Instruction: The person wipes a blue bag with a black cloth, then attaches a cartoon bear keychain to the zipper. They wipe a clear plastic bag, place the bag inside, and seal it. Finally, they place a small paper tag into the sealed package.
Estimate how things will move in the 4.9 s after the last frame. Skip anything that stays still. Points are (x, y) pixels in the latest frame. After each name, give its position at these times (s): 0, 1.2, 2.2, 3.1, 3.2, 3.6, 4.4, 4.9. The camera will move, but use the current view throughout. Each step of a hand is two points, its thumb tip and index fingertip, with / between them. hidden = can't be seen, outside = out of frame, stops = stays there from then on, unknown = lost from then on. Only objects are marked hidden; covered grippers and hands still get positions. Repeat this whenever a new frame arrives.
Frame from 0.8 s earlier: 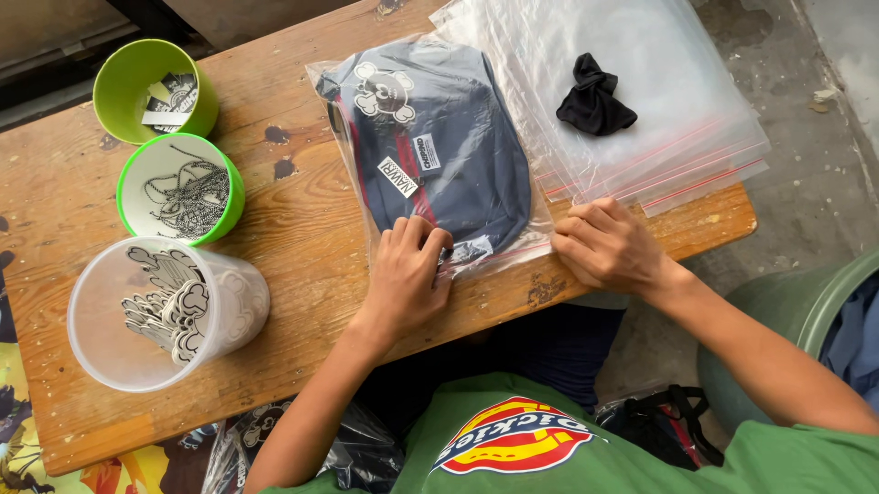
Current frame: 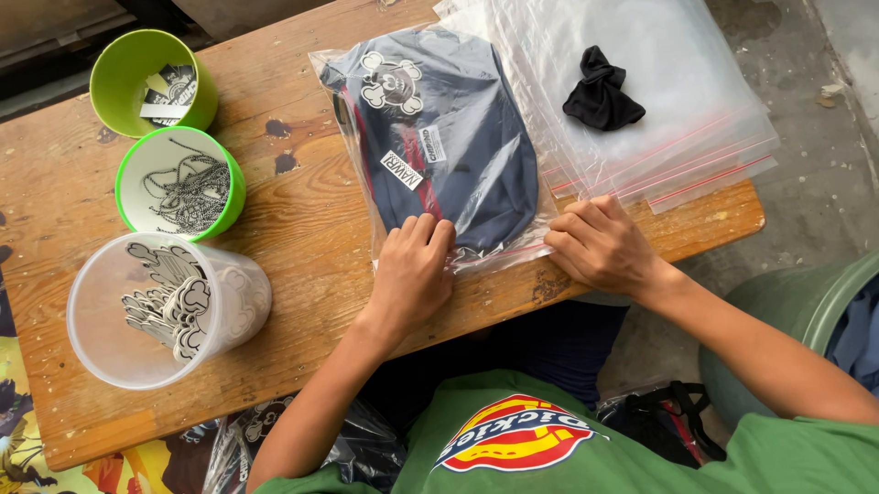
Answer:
left hand: (438, 265)/(444, 249) (452, 264)/(452, 248) (456, 262)/(455, 246) (453, 266)/(458, 241) (452, 265)/(458, 242) (454, 262)/(459, 240) (461, 260)/(461, 241) (449, 267)/(447, 252)
right hand: (548, 237)/(548, 237) (535, 240)/(541, 242) (511, 240)/(517, 246) (507, 245)/(513, 252) (503, 245)/(514, 250) (497, 249)/(503, 255) (492, 251)/(497, 256) (485, 255)/(486, 258)

